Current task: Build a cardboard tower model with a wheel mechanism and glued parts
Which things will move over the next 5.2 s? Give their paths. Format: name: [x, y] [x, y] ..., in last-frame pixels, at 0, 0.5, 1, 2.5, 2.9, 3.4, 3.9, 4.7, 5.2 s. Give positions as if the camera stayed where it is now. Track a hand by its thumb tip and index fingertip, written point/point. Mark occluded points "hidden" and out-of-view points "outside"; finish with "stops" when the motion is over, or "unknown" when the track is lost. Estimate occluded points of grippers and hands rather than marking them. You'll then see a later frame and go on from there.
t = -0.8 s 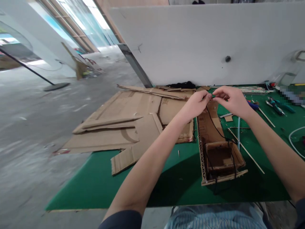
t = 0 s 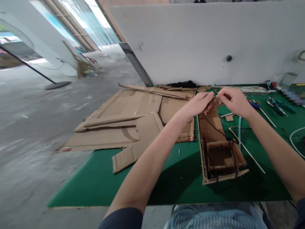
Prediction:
black string: [217, 130] [216, 128] [216, 127] [214, 136] stops
left hand: [215, 93]/[214, 103] [213, 94]/[211, 102] [211, 92]/[209, 100] [209, 92]/[208, 99] [209, 92]/[208, 100] [207, 91]/[206, 98] [210, 93]/[208, 99] [209, 92]/[207, 99] [208, 92]/[206, 99]
right hand: [216, 95]/[221, 103] [213, 94]/[224, 103] [225, 87]/[220, 90] [219, 98]/[216, 94] [221, 94]/[223, 97] [234, 103]/[234, 104] [211, 102]/[210, 101] [215, 95]/[216, 94] [219, 93]/[222, 97]

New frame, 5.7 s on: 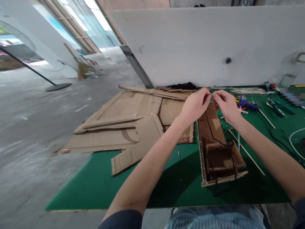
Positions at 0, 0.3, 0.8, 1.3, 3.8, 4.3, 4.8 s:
tall open cardboard tower frame: [215, 139] [215, 139] [217, 140] [220, 145] [218, 150] [221, 151] [223, 151]
small cardboard box (lift car): [222, 159] [222, 159] [226, 163] [233, 176] [234, 183] [238, 184] [242, 186]
black string: [214, 138] [220, 133] [217, 132] [221, 139] stops
left hand: [209, 97]/[209, 98] [204, 104]/[202, 102] [200, 94]/[199, 98] [201, 86]/[201, 93] [201, 82]/[203, 93] unknown
right hand: [211, 93]/[213, 97] [216, 93]/[221, 95] [208, 103]/[208, 102] [211, 100]/[213, 103] [209, 99]/[210, 102] [212, 98]/[212, 101] [210, 97]/[212, 85]

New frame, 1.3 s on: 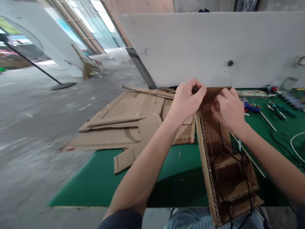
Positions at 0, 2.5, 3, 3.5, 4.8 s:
tall open cardboard tower frame: [221, 146] [220, 151] [222, 151] [224, 152] hidden
small cardboard box (lift car): [234, 177] [235, 183] [239, 185] [243, 186] hidden
right hand: [213, 101]/[215, 104] [211, 100]/[211, 104] [214, 99]/[213, 103] [212, 99]/[214, 87] unknown

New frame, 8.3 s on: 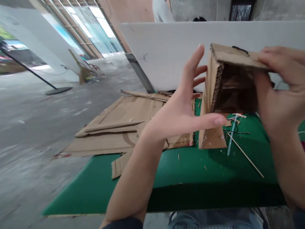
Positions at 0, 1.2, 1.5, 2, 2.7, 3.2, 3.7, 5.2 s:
tall open cardboard tower frame: [222, 95] [209, 108] [209, 107] [209, 109] [209, 99] [210, 100] [209, 100] [213, 97]
small cardboard box (lift car): [237, 89] [213, 90] [212, 90] [212, 92] [213, 117] [213, 119] [213, 123] [212, 126]
black string: [241, 50] [206, 63] stops
right hand: [259, 70]/[249, 57] [236, 93]/[227, 80] [234, 96]/[225, 84] [233, 97]/[224, 86] [225, 104]/[220, 96] [224, 117]/[223, 115] [223, 125]/[219, 120] [206, 111]/[204, 109]

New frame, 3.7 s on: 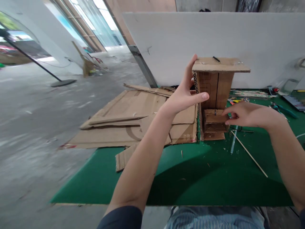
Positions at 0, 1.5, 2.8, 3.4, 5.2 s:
tall open cardboard tower frame: [213, 97] [217, 94] [218, 94] [219, 103] [218, 103]
black string: [217, 90] [217, 90] [217, 90] [222, 59] [221, 108]
left hand: [207, 98]/[199, 52] [209, 99]/[200, 53] [209, 97]/[200, 53] [217, 99]/[206, 53] [241, 72]/[245, 42]
right hand: [226, 123]/[222, 117] [209, 108]/[207, 106] [211, 107]/[211, 106] [209, 81]/[207, 81] [217, 78]/[211, 75]

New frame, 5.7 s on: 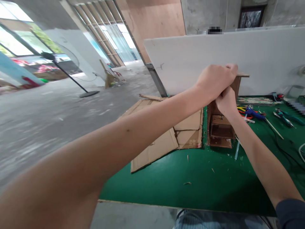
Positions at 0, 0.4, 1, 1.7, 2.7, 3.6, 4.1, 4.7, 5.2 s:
tall open cardboard tower frame: [219, 111] [219, 110] [220, 110] [219, 109] [221, 109] [219, 110] [222, 105] [223, 107] hidden
black string: [222, 116] [222, 117] [223, 114] [222, 112] [223, 113] [222, 114] [224, 97] stops
left hand: [237, 86]/[233, 70] [235, 90]/[234, 80] [236, 84]/[246, 67] [228, 81]/[242, 74] [224, 80]/[243, 74] [226, 82]/[241, 72] [220, 75]/[228, 65] [214, 71]/[217, 73] unknown
right hand: [217, 90]/[215, 90] [217, 91]/[218, 94] [221, 88]/[220, 89] [217, 81]/[216, 82] [215, 83]/[217, 84] [214, 87]/[214, 88] [224, 103]/[220, 101] [231, 118]/[240, 114] [233, 128]/[233, 119]

